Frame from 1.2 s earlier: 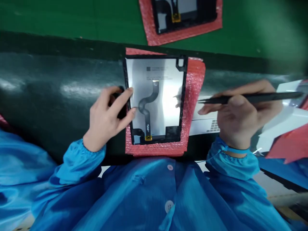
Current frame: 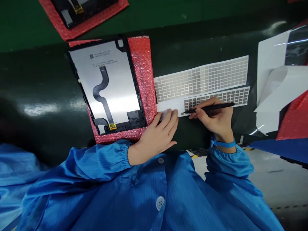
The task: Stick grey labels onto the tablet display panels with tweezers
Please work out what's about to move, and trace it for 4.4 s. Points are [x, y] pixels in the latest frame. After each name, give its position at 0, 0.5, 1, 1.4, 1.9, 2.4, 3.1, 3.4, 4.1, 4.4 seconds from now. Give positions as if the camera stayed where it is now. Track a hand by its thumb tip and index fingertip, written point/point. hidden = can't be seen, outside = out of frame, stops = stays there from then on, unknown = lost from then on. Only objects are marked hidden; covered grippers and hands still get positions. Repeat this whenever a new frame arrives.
black tweezers: [209, 108] [216, 90] [158, 61] [158, 54] [155, 49] [155, 49] [157, 50] [158, 50] [169, 45] [170, 44]
tablet display panel on red bubble wrap: [107, 86] [107, 86] [107, 86] [107, 86] [107, 86] [107, 86] [107, 86] [107, 86] [108, 89] [78, 46]
small grey label: [183, 114] [181, 104] [133, 83] [132, 76] [130, 73] [130, 73] [132, 74] hidden hidden hidden
left hand: [176, 140]/[178, 117] [178, 143]/[179, 121] [144, 111]/[137, 94] [145, 110]/[138, 93] [144, 103]/[136, 81] [146, 103]/[137, 80] [146, 102]/[137, 79] [148, 101]/[136, 75] [85, 100]/[85, 97] [40, 45]/[29, 30]
right hand: [193, 111]/[196, 108] [197, 93]/[199, 92] [143, 68]/[148, 68] [144, 59]/[148, 61] [141, 55]/[146, 57] [141, 55]/[145, 57] [143, 54]/[147, 58] [144, 51]/[150, 56] [155, 41]/[161, 50] [165, 37]/[168, 46]

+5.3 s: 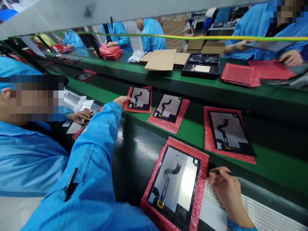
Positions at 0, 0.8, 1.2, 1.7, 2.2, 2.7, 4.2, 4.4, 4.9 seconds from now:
black tweezers: [219, 172] [219, 172] [223, 174] [225, 175] [249, 226] outside [225, 213] [232, 214] [227, 211]
tablet display panel on red bubble wrap: [140, 98] [169, 179] [174, 181] [174, 181] hidden hidden hidden hidden hidden
tablet display panel on red bubble wrap: [230, 132] [230, 132] [230, 132] [201, 121] [168, 180] [167, 176] stops
left hand: [136, 91]/[135, 93] [157, 182]/[153, 150] [188, 127]/[181, 127] [197, 113]/[195, 109] [152, 175]/[146, 162] outside outside outside/[201, 218] outside/[194, 212]
right hand: [217, 169]/[216, 170] [219, 168]/[217, 168] [221, 170]/[218, 171] [230, 171]/[224, 170] [234, 217]/[234, 218] [239, 221]/[239, 222] [213, 204]/[213, 206] [216, 204]/[217, 204] [211, 204]/[215, 204]

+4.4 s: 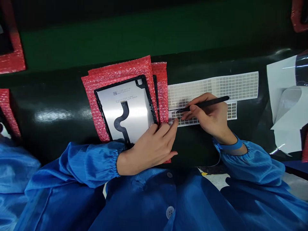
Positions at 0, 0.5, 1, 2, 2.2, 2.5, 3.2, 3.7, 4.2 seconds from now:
black tweezers: [203, 104] [198, 105] [203, 101] [175, 95] [175, 94] [175, 94] [195, 77] stops
small grey label: hidden hidden [176, 112] [152, 110] [152, 110] [152, 110] hidden hidden hidden
left hand: [178, 151]/[177, 127] [176, 150]/[171, 126] [170, 148]/[175, 133] [159, 137]/[154, 116] [160, 137]/[156, 113] [161, 136]/[155, 111] [156, 134]/[154, 112] stops
right hand: [187, 106]/[188, 106] [182, 110]/[187, 107] [191, 102]/[192, 102] [165, 99]/[168, 98] [164, 98]/[168, 98] [164, 99]/[167, 98] [181, 79]/[185, 81] [179, 82]/[183, 83] [179, 83]/[183, 83]

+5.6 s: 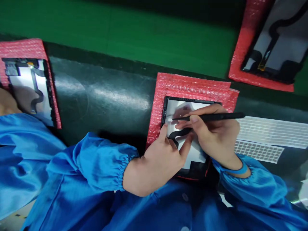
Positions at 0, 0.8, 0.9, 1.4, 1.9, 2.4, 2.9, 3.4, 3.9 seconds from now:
black tweezers: [209, 117] [197, 119] [197, 119] [197, 119] [197, 119] [198, 119] [198, 118] [204, 116] [258, 130]
tablet display panel on red bubble wrap: [190, 137] [190, 137] [190, 137] [190, 137] [190, 137] [190, 137] [190, 137] [190, 137] [198, 142]
small grey label: [170, 120] [165, 122] [165, 122] [166, 122] [165, 122] [165, 123] [164, 122] [163, 122] hidden
left hand: [177, 154]/[189, 133] [178, 152]/[186, 136] [178, 152]/[186, 136] [177, 153]/[185, 137] [178, 153]/[184, 136] [175, 150]/[184, 134] [173, 148]/[180, 137] [166, 137]/[152, 135] [185, 127]/[175, 120]
right hand: [190, 115]/[191, 115] [181, 120]/[183, 117] [180, 120]/[182, 117] [181, 120]/[181, 116] [180, 120]/[181, 116] [180, 120]/[181, 116] [180, 118]/[181, 116] [188, 113]/[190, 114] [257, 124]/[246, 124]

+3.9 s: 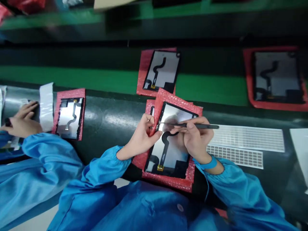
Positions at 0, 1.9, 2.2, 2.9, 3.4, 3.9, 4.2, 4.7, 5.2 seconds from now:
black tweezers: [193, 126] [228, 146] [225, 148] [222, 147] [217, 139] [217, 139] [217, 139] [219, 140] [226, 132]
tablet display panel on red bubble wrap: [171, 141] [200, 85] stops
tablet display panel on red bubble wrap: [162, 71] [162, 135] [167, 142] [171, 141] stops
left hand: [162, 131]/[153, 126] [143, 135]/[139, 106] [151, 145]/[145, 121] [173, 158]/[181, 147] [184, 158]/[193, 145] [185, 159]/[193, 145] [186, 159]/[193, 144] stops
right hand: [190, 122]/[190, 124] [213, 144]/[217, 144] [211, 148]/[214, 147] [210, 146]/[213, 147] [208, 138]/[209, 138] [207, 138]/[208, 138] [207, 139]/[208, 138] [208, 139]/[210, 138] [210, 131]/[214, 130]

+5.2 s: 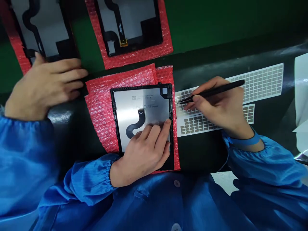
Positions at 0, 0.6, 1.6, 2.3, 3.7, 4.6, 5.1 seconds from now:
black tweezers: [212, 92] [207, 87] [218, 85] [130, 103] [174, 96] [283, 84] [265, 82]
tablet display panel on red bubble wrap: [143, 125] [143, 125] [145, 128] [143, 127] [143, 127] outside hidden
tablet display panel on red bubble wrap: [129, 23] [129, 23] [129, 23] [129, 23] [129, 23] [129, 23] outside
small grey label: hidden hidden [176, 105] [119, 114] [118, 116] hidden hidden
left hand: [166, 142]/[169, 120] [168, 143]/[171, 121] [164, 153]/[165, 126] [135, 144]/[147, 124] [108, 130]/[102, 136] outside outside
right hand: [189, 97]/[195, 95] [185, 94]/[192, 91] [192, 89]/[200, 89] [121, 106]/[124, 106] [156, 93]/[160, 97] [252, 74]/[270, 71] [231, 76]/[250, 71]

